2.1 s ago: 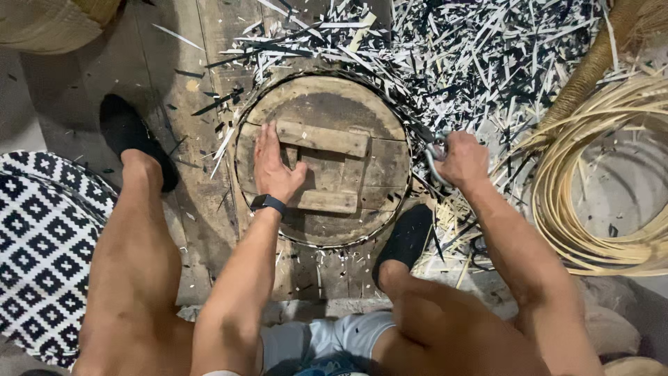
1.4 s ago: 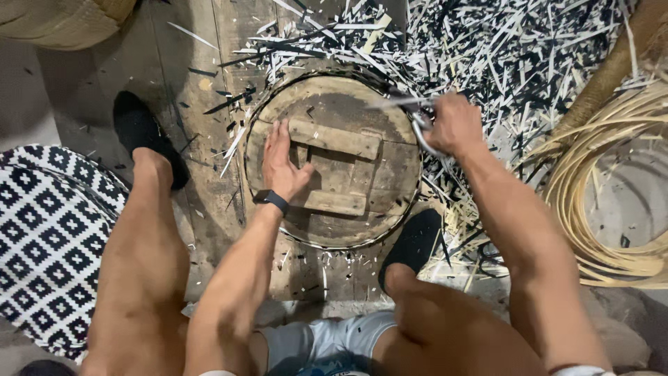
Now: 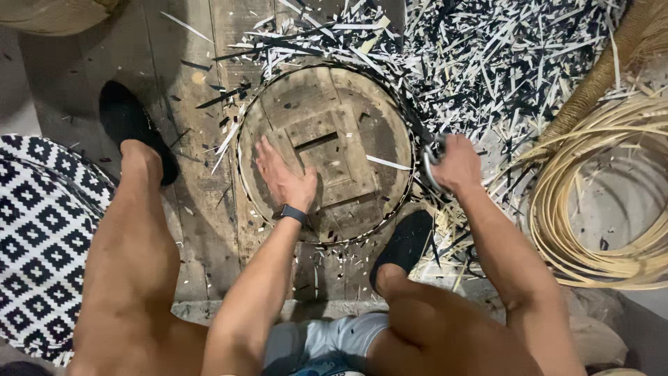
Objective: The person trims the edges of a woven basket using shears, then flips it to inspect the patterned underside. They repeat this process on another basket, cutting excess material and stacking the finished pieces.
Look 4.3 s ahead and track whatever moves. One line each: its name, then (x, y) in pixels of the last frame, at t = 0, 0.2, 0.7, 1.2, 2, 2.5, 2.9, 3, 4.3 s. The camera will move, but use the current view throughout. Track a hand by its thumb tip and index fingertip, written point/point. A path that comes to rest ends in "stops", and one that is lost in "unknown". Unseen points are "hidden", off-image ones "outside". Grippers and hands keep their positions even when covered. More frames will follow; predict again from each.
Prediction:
large metal shears: (426, 144) (421, 127) (417, 111) (417, 135) (425, 131) (415, 127) (444, 181) (442, 188) (444, 129)
round wooden mold: (326, 154) (325, 152) (329, 153) (321, 158) (314, 161) (314, 164) (316, 164) (317, 165) (329, 156)
black-and-white woven tray with bamboo rim: (326, 154) (325, 152) (329, 153) (321, 158) (315, 161) (314, 164) (316, 164) (316, 166) (321, 167)
left hand: (309, 166)/(259, 136) (309, 165)/(261, 135) (314, 166)/(263, 134) (302, 159)/(275, 113) (301, 163)/(286, 109) (300, 160)/(289, 110) (300, 158)/(287, 111) (300, 157)/(287, 111) (329, 109)/(322, 91)
right hand: (432, 150)/(445, 147) (426, 143)/(438, 132) (425, 128)/(436, 119) (423, 149)/(435, 136) (432, 143)/(442, 146) (422, 135)/(429, 142) (441, 191)/(450, 191) (443, 195)/(452, 197) (432, 158)/(449, 146)

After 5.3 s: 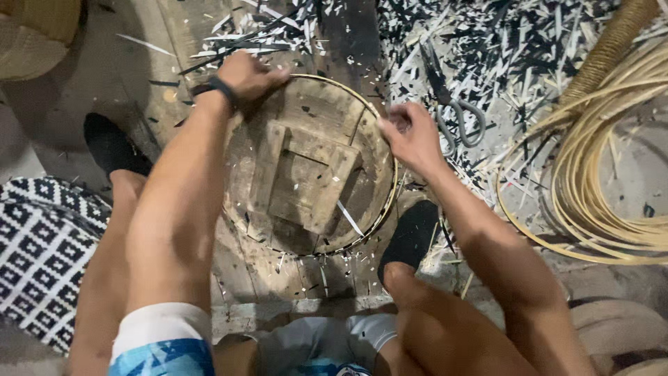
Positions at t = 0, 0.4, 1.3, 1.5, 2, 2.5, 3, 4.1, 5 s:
round wooden mold: (309, 167) (309, 167) (309, 167) (309, 167) (309, 167) (309, 167) (324, 153) (334, 178) (364, 159)
black-and-white woven tray with bamboo rim: (309, 165) (312, 165) (322, 163) (309, 171) (318, 157) (322, 139) (327, 141) (282, 173) (205, 77)
left hand: (288, 72)/(278, 71) (274, 89)/(240, 88) (230, 157)/(221, 165) (231, 180)/(228, 184) (255, 203)/(257, 215) (315, 220)/(317, 222) (273, 207)/(280, 205) (193, 270)/(185, 195) outside
right hand: (381, 123)/(393, 112) (325, 75)/(340, 83) (301, 189)/(322, 181) (339, 180)/(339, 173) (407, 185)/(410, 186) (409, 180)/(404, 185) (421, 181)/(425, 178) (329, 164)/(322, 141) (413, 165)/(370, 150)

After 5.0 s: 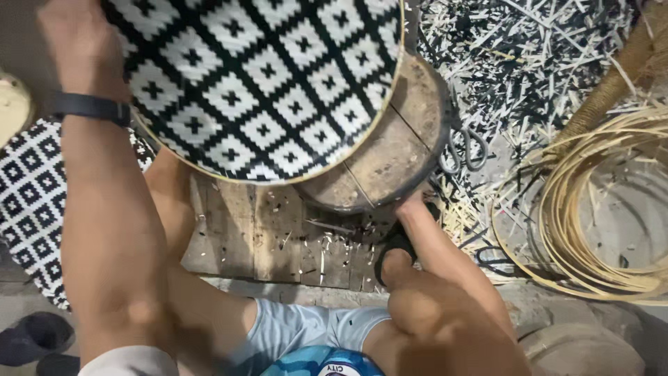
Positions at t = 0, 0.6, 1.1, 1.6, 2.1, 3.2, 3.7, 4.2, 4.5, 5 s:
round wooden mold: (384, 138) hidden hidden hidden hidden hidden (330, 126) stops
black-and-white woven tray with bamboo rim: (256, 68) (351, 142) (342, 121) (342, 122) (348, 120) (343, 107) outside outside outside outside
left hand: outside (258, 79)/(254, 98) (390, 231)/(391, 188) (363, 237)/(377, 211) (364, 239)/(375, 211) (330, 222)/(344, 195) outside unknown
right hand: (422, 150)/(388, 137) (473, 159)/(451, 156) (423, 191)/(414, 197) (439, 86)/(442, 90) (491, 76)/(514, 66) (473, 151)/(495, 147) (409, 203)/(413, 194) (409, 197)/(416, 188) (410, 193)/(417, 185) (412, 188)/(419, 182)

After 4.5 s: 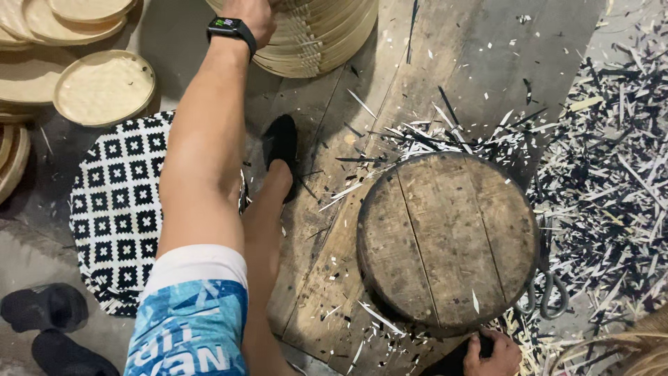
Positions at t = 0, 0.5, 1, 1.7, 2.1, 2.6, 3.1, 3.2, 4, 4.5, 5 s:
black-and-white woven tray with bamboo rim: (317, 15) (279, 6) hidden hidden hidden hidden hidden hidden hidden hidden hidden
round black-and-white woven mat: (127, 207) (127, 207) (127, 207) (145, 210) (55, 203) (42, 220) (433, 299) (437, 268) (430, 240) stops
left hand: (261, 9)/(262, 5) (255, 59)/(244, 13) (214, 269)/(184, 240) (194, 256)/(184, 244) (36, 230)/(39, 221) outside (358, 348)/(386, 342) (377, 340)/(397, 331) (337, 211)/(328, 202) (348, 252)/(317, 255) (376, 301)/(372, 298)
right hand: (473, 332)/(484, 329) (481, 330)/(487, 326) (453, 321)/(434, 325) (432, 339)/(429, 341) (435, 332)/(430, 333) (444, 326)/(436, 318) (555, 335)/(517, 309) (519, 306)/(511, 295) (492, 292)/(498, 290) (493, 282)/(500, 287) (498, 280)/(513, 281)

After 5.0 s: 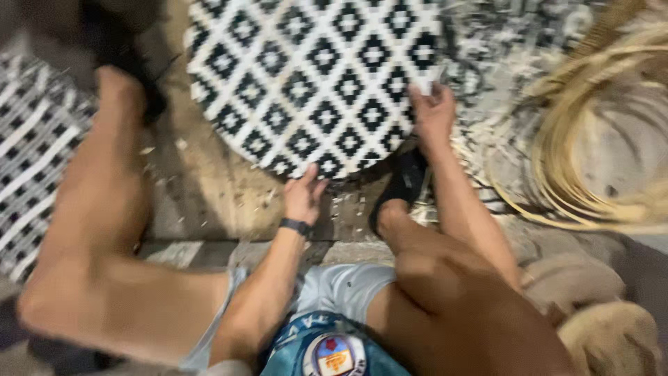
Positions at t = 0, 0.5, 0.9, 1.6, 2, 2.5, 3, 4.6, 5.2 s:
round black-and-white woven mat: (313, 57) (328, 66) stops
bamboo strip hoop: hidden hidden hidden outside (442, 181) (339, 294) (332, 264) (359, 223) (355, 270)
left hand: (311, 168)/(308, 167) (325, 183)/(322, 187) (365, 207)/(366, 198) (351, 150)/(367, 132) (205, 123)/(236, 158) (171, 194)/(226, 246) (190, 216)/(242, 238) (224, 203)/(257, 214) (187, 201)/(244, 235)
right hand: (415, 86)/(432, 81) (497, 181)/(512, 181) (498, 194)/(514, 186) (546, 222)/(545, 204) (349, 298)/(309, 232) (238, 236)/(264, 199) (222, 220)/(249, 170) (291, 178)/(300, 109) (230, 228)/(259, 199)

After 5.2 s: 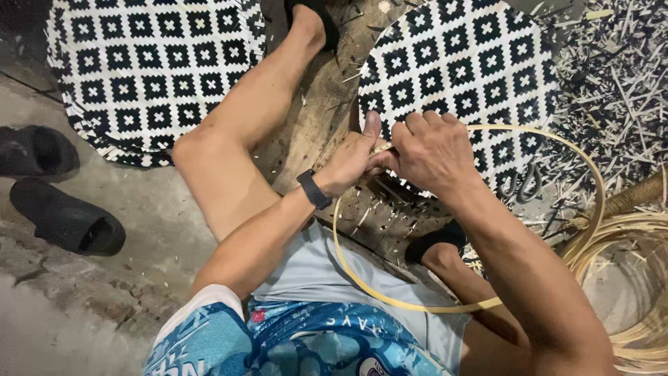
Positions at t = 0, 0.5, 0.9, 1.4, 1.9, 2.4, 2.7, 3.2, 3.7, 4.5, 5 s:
bamboo strip hoop: (470, 217) (498, 107) (560, 129) (548, 90) (493, 226) (463, 231) (461, 239) (467, 235) (474, 217) (486, 107) (473, 127)
left hand: (370, 114)/(373, 167) (505, 196)/(488, 172) (488, 246)/(496, 207) (394, 81)/(426, 79) (429, 113)/(427, 136) (427, 90)/(394, 145) (421, 94)/(392, 151) (420, 93)/(395, 144) (384, 106)/(380, 140) (365, 46)/(367, 82) (369, 26)/(367, 59)

